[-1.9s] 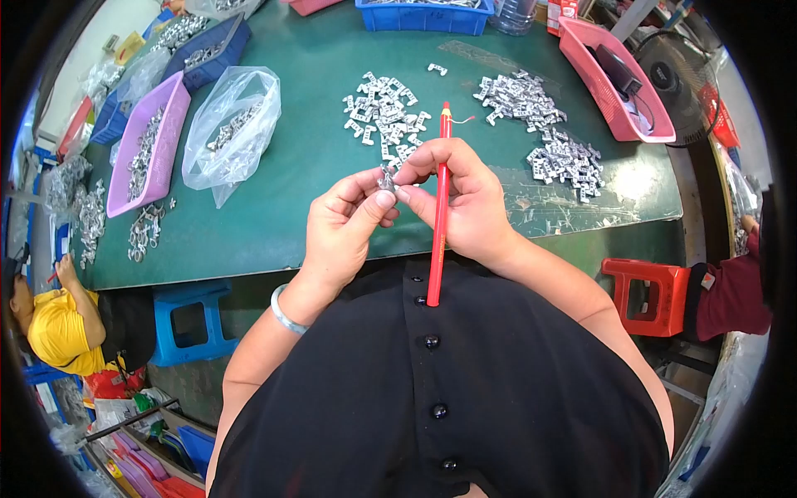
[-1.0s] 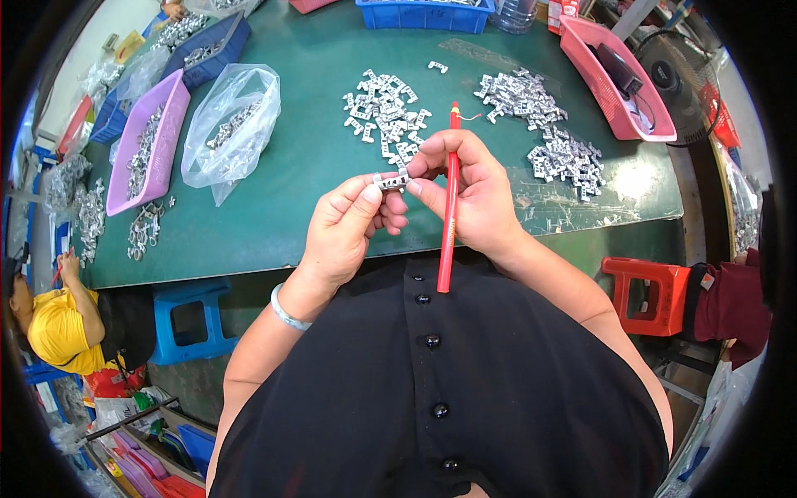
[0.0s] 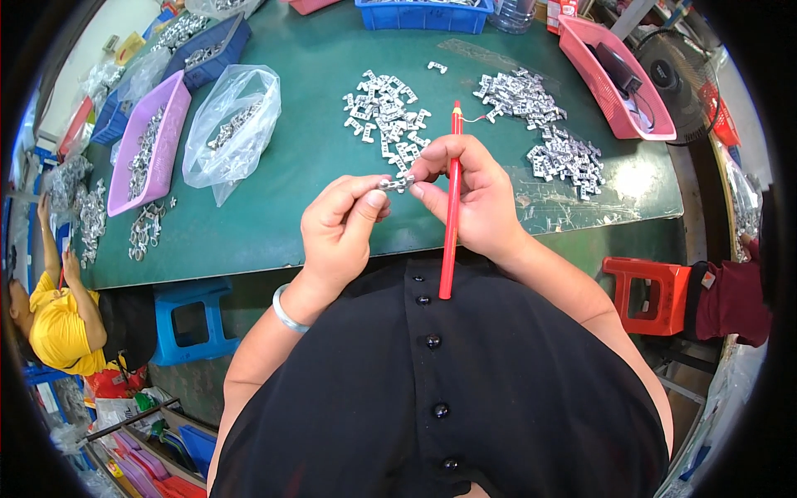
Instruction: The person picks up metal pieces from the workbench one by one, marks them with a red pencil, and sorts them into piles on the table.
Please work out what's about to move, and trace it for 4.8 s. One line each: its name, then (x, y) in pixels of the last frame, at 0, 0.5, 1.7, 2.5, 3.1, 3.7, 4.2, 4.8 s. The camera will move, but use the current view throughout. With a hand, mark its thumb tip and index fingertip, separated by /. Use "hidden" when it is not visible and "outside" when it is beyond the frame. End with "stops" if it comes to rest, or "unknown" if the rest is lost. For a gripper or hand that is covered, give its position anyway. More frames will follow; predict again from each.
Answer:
red pencil: (453, 199) (455, 199) (424, 123) (452, 183) (464, 189) (463, 195) (458, 197) (445, 199)
left hand: (376, 190)/(385, 178) (395, 203)/(396, 190) (345, 174)/(345, 168) (367, 174)/(377, 171) (379, 183)/(385, 178) (379, 183)/(382, 175) (379, 181)/(381, 172) (388, 186)/(388, 162)
right hand: (417, 190)/(423, 156) (416, 189)/(423, 154) (395, 120)/(401, 101) (409, 160)/(419, 148) (417, 164)/(428, 149) (418, 171)/(430, 153) (415, 177)/(429, 154) (407, 189)/(421, 163)

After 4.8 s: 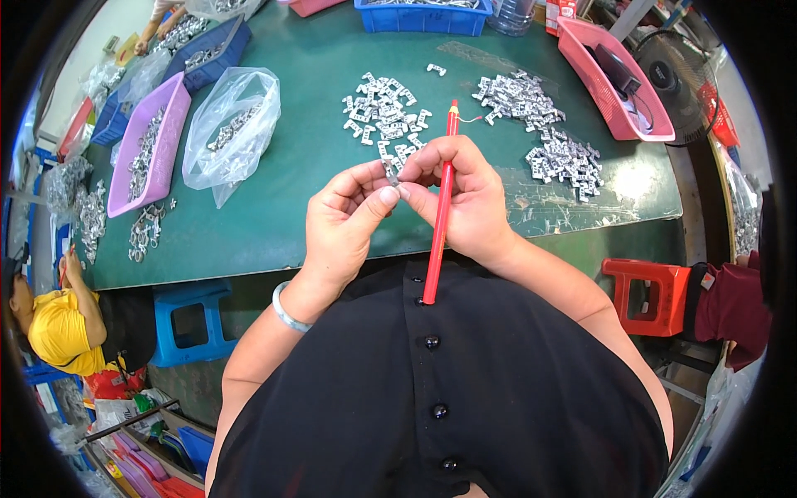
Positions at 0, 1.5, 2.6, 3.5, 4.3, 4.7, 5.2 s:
red pencil: (443, 202) (444, 208) (501, 128) (436, 127) (454, 179) (463, 184) (464, 189)
small U-shaped metal piece: (391, 174) (389, 189) (469, 115) hidden hidden hidden hidden
left hand: (387, 189)/(387, 164) (377, 185)/(399, 174) (392, 192)/(404, 193) unknown
right hand: (406, 191)/(420, 165) (407, 198)/(415, 181) (483, 115)/(488, 100) (438, 121)/(425, 114) (413, 162)/(427, 142) (420, 173)/(433, 148) (420, 176)/(429, 153)

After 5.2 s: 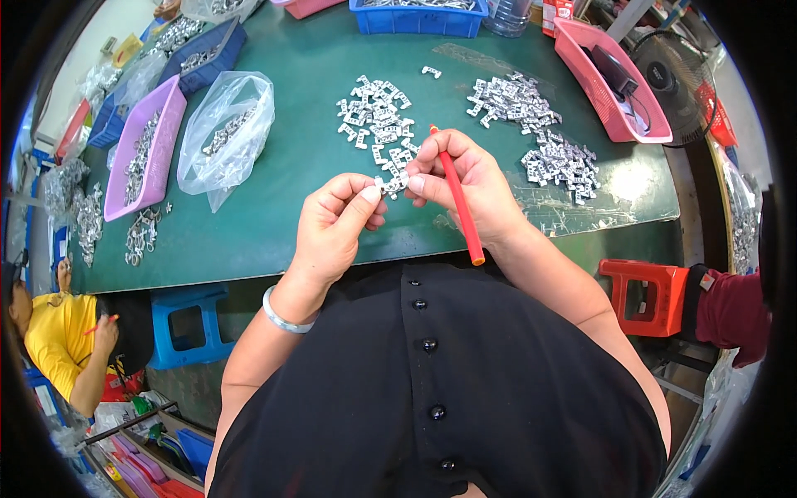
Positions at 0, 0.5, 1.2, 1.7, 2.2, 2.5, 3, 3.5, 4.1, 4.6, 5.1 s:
red pencil: (458, 194) (441, 207) (466, 201) (463, 203) (446, 207) (458, 201) (451, 203) (460, 197) (462, 193) (462, 198) (460, 202)
small U-shaped metal piece: (394, 184) (386, 186) (402, 191) (395, 188) (387, 184) (383, 181) (390, 180) (393, 182) (397, 183) (377, 172) (368, 162)
left hand: (371, 189)/(381, 189) (372, 185)/(385, 182) (390, 209)/(386, 196) (383, 205)/(376, 190) (386, 199)/(386, 170) (363, 182)/(389, 169) (367, 179)/(393, 175) (372, 184)/(397, 188) (378, 185)/(396, 197) (364, 174)/(382, 181) (347, 165)/(368, 175)
right hand: (413, 181)/(422, 158) (403, 196)/(415, 170) (417, 186)/(428, 161) (414, 189)/(426, 165) (408, 193)/(417, 168) (420, 181)/(430, 160) (412, 186)/(421, 163) (413, 181)/(423, 156) stops

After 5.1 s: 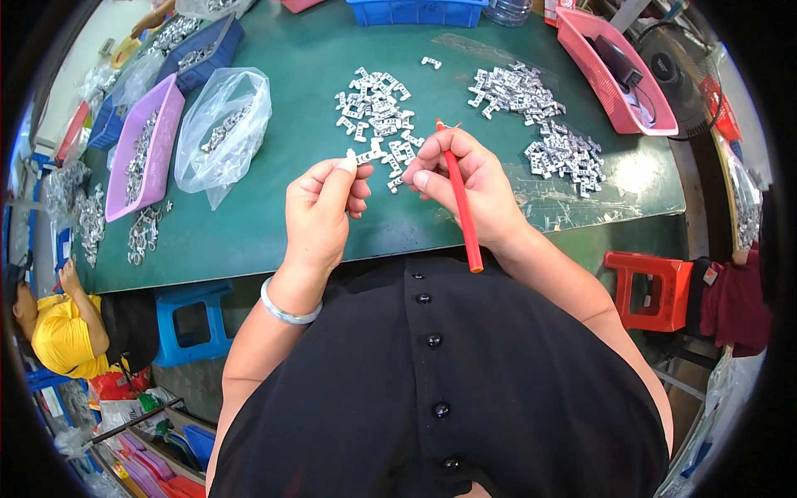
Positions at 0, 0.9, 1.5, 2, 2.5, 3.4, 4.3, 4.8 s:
red pencil: (461, 197) (455, 177) (555, 75) (581, 148) (568, 162) (587, 169) (562, 134) (557, 143)
small U-shaped metal piece: (366, 156) (406, 157) hidden hidden hidden hidden hidden hidden
small U-shaped metal piece: hidden hidden hidden hidden hidden (560, 126) (539, 123) (527, 134)
left hand: (345, 160)/(366, 169) (379, 181)/(395, 185) (361, 200)/(371, 198) (379, 197)/(387, 197) (442, 182)/(448, 180) (436, 185)/(442, 181) (500, 139)/(504, 130) (509, 127)/(520, 131)
right hand: (418, 176)/(424, 161) (421, 155)/(429, 138) (546, 64)/(552, 59) (570, 138)/(574, 131) (554, 156)/(551, 133) (574, 162)/(579, 148) (547, 136)/(553, 114) (530, 149)/(550, 121)

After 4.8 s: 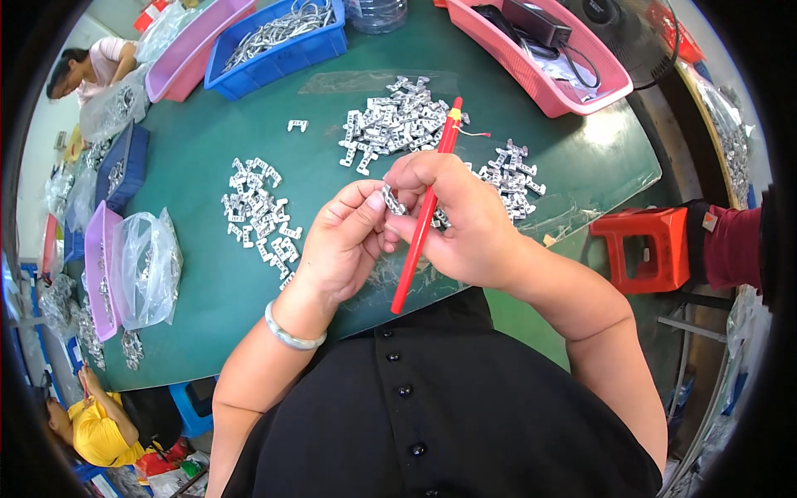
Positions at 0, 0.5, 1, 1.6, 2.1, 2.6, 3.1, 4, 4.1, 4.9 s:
red pencil: (428, 205) (451, 220) (469, 228) (499, 196) (352, 244) (322, 247) (319, 347) (331, 342) (331, 342) (326, 334)
small U-shaped metal piece: (392, 200) (398, 204) (420, 219) hidden hidden hidden hidden hidden hidden hidden
small U-shaped metal piece: hidden hidden hidden hidden hidden (292, 244) (287, 339) (288, 338) (288, 338) (285, 331)
left hand: (374, 194)/(392, 192) (381, 196)/(401, 196) (401, 225)/(407, 213) (350, 264)/(352, 249) (252, 307)/(251, 297) (265, 347)/(265, 336) (271, 338)/(291, 338) (272, 338)/(290, 346) (272, 338)/(290, 346) (272, 335)/(289, 337)
right hand: (398, 222)/(406, 186) (419, 228)/(438, 195) (435, 220)/(452, 199) (502, 184)/(502, 170) (346, 240)/(337, 226) (310, 241)/(304, 234) (303, 342)/(295, 340) (299, 335)/(297, 318) (299, 334)/(298, 317) (299, 328)/(294, 308)

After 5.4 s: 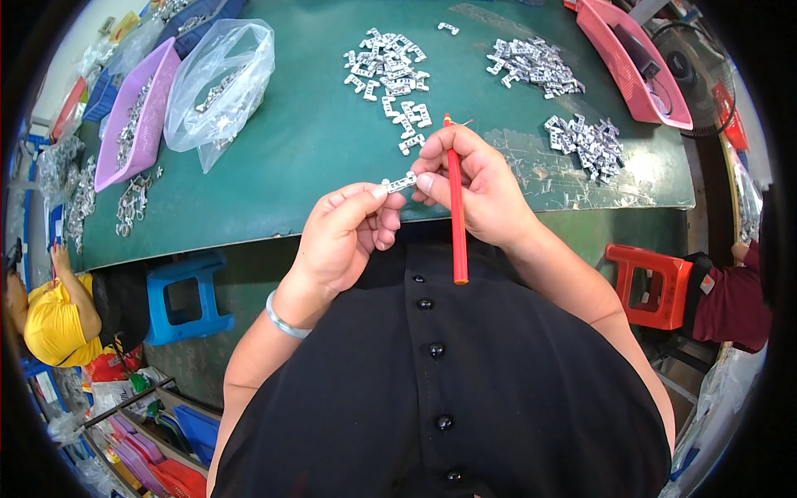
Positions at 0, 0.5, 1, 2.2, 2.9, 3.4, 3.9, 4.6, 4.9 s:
left hand: (377, 186)/(393, 200) (372, 187)/(387, 207) (376, 189)/(388, 211) (384, 183)/(396, 196) (390, 191)/(392, 193) (388, 188)/(388, 185) (387, 186)/(389, 173) (395, 191)/(397, 172) (394, 194)/(399, 172)
right hand: (422, 178)/(426, 156) (418, 178)/(423, 166) (419, 184)/(424, 178) (422, 175)/(427, 162) (423, 177)/(430, 153) (423, 181)/(430, 154) (418, 190)/(427, 161) stops

